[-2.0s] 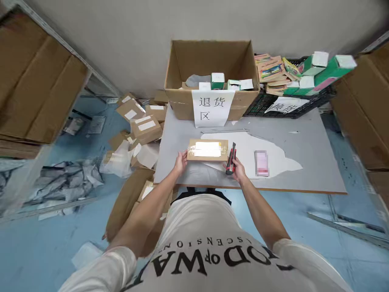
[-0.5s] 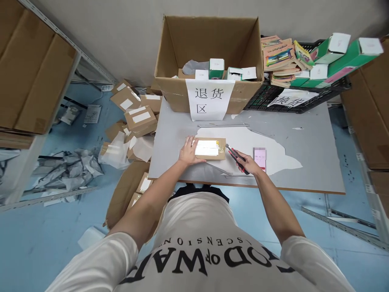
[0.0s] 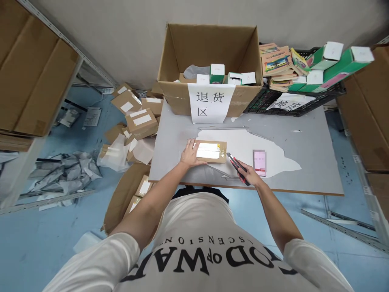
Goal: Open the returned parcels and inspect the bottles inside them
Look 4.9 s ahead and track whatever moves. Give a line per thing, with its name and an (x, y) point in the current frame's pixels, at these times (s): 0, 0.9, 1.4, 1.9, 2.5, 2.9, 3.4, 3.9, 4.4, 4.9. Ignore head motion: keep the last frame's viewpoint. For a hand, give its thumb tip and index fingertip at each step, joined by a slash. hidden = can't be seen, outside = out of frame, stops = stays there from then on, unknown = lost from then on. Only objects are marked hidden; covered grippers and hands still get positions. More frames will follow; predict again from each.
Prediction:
red and black utility knife: (239, 170) (238, 161) (237, 157) (236, 157) (234, 168) stops
left hand: (208, 165)/(200, 142) (206, 166)/(199, 142) (202, 166)/(201, 149) (203, 175)/(205, 158) (206, 180)/(205, 158) (206, 181)/(205, 157) (205, 183)/(205, 159) (194, 170)/(198, 152) (186, 163)/(191, 141) (186, 161)/(192, 141)

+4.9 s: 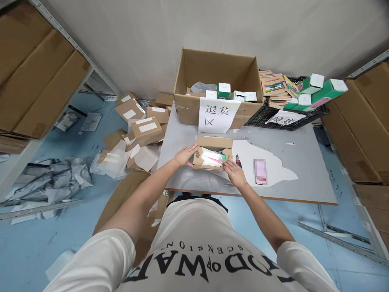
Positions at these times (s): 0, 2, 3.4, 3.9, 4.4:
left hand: (193, 168)/(199, 148) (194, 157)/(194, 154) (197, 159)/(197, 150) (201, 167)/(204, 164) (201, 166)/(204, 161)
right hand: (228, 172)/(221, 168) (235, 162)/(236, 155) (229, 162)/(225, 158) (225, 170)/(222, 162) (227, 168)/(222, 159)

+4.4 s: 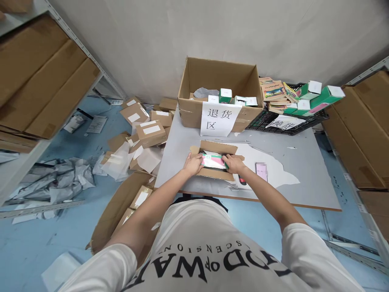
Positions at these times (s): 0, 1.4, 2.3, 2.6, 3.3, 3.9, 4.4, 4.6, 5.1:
small brown cardboard parcel: (216, 161) (198, 146) (194, 144) stops
green and pink product box: (214, 161) (236, 146) (221, 167) (219, 166) (224, 165) stops
left hand: (203, 167)/(206, 162) (184, 156)/(189, 155) (203, 171)/(202, 157) (219, 177)/(215, 156) (221, 174)/(221, 158) (222, 176)/(221, 158) (225, 164)/(226, 160) (226, 167)/(226, 160) (222, 156)/(226, 154)
right hand: (228, 170)/(223, 161) (253, 156)/(245, 144) (228, 172)/(222, 166) (223, 174)/(217, 160) (231, 169)/(227, 157) (233, 170)/(229, 163) (238, 168)/(233, 162) (237, 168)/(233, 163) (234, 168)/(230, 163)

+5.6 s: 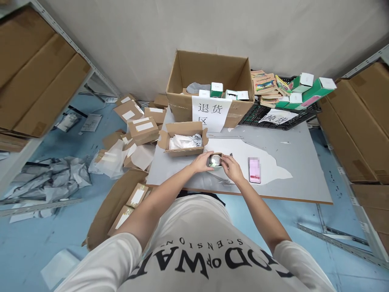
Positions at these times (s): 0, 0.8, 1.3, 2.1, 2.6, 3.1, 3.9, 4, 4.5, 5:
pale green bottle with steel lid: (215, 161) (214, 159) (212, 160) (214, 159) (219, 157) (221, 156) (225, 153) (224, 153) (221, 159) (223, 160)
left hand: (214, 171)/(215, 152) (214, 171)/(215, 153) (214, 169)/(215, 154) (214, 170)/(215, 154) (216, 170)/(215, 152) (216, 169)/(215, 154) (220, 175)/(209, 146) (223, 174)/(210, 146) (216, 170)/(226, 166) (215, 166)/(223, 162)
right hand: (223, 163)/(220, 158) (215, 164)/(219, 157) (214, 164)/(216, 155) (215, 164)/(215, 151) (223, 162)/(216, 148) (226, 162)/(218, 149) (235, 155)/(226, 140) (235, 153)/(226, 137) (244, 131)/(226, 128) (236, 144)/(232, 135)

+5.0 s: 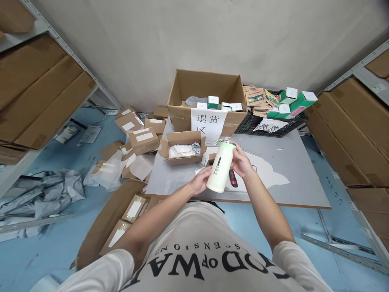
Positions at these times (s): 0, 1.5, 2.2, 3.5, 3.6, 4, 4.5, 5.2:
pale green bottle with steel lid: (221, 165) (220, 169) (220, 162) (216, 159) (216, 161) (214, 164) stops
left hand: (213, 171)/(221, 167) (216, 186)/(216, 171) (215, 182)/(209, 162) (214, 174)/(209, 154) stops
right hand: (232, 150)/(228, 142) (230, 161)/(230, 144) (225, 164)/(225, 144) (221, 164)/(221, 149) (221, 165)/(219, 150) (217, 170)/(214, 160) (216, 169)/(214, 162) (216, 170)/(213, 163)

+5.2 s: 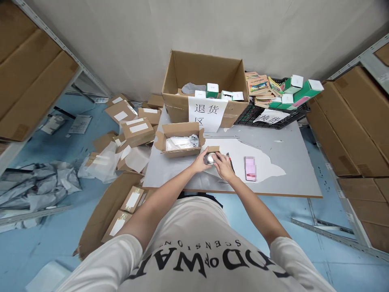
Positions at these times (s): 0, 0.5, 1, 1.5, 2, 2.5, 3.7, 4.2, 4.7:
right hand: (215, 164)/(212, 157) (214, 163)/(212, 155) (221, 164)/(237, 152) (217, 166)/(216, 152) (220, 167)/(215, 164) (220, 166)/(217, 164) (219, 160)/(217, 149) (219, 165)/(213, 160) (233, 159)/(230, 151)

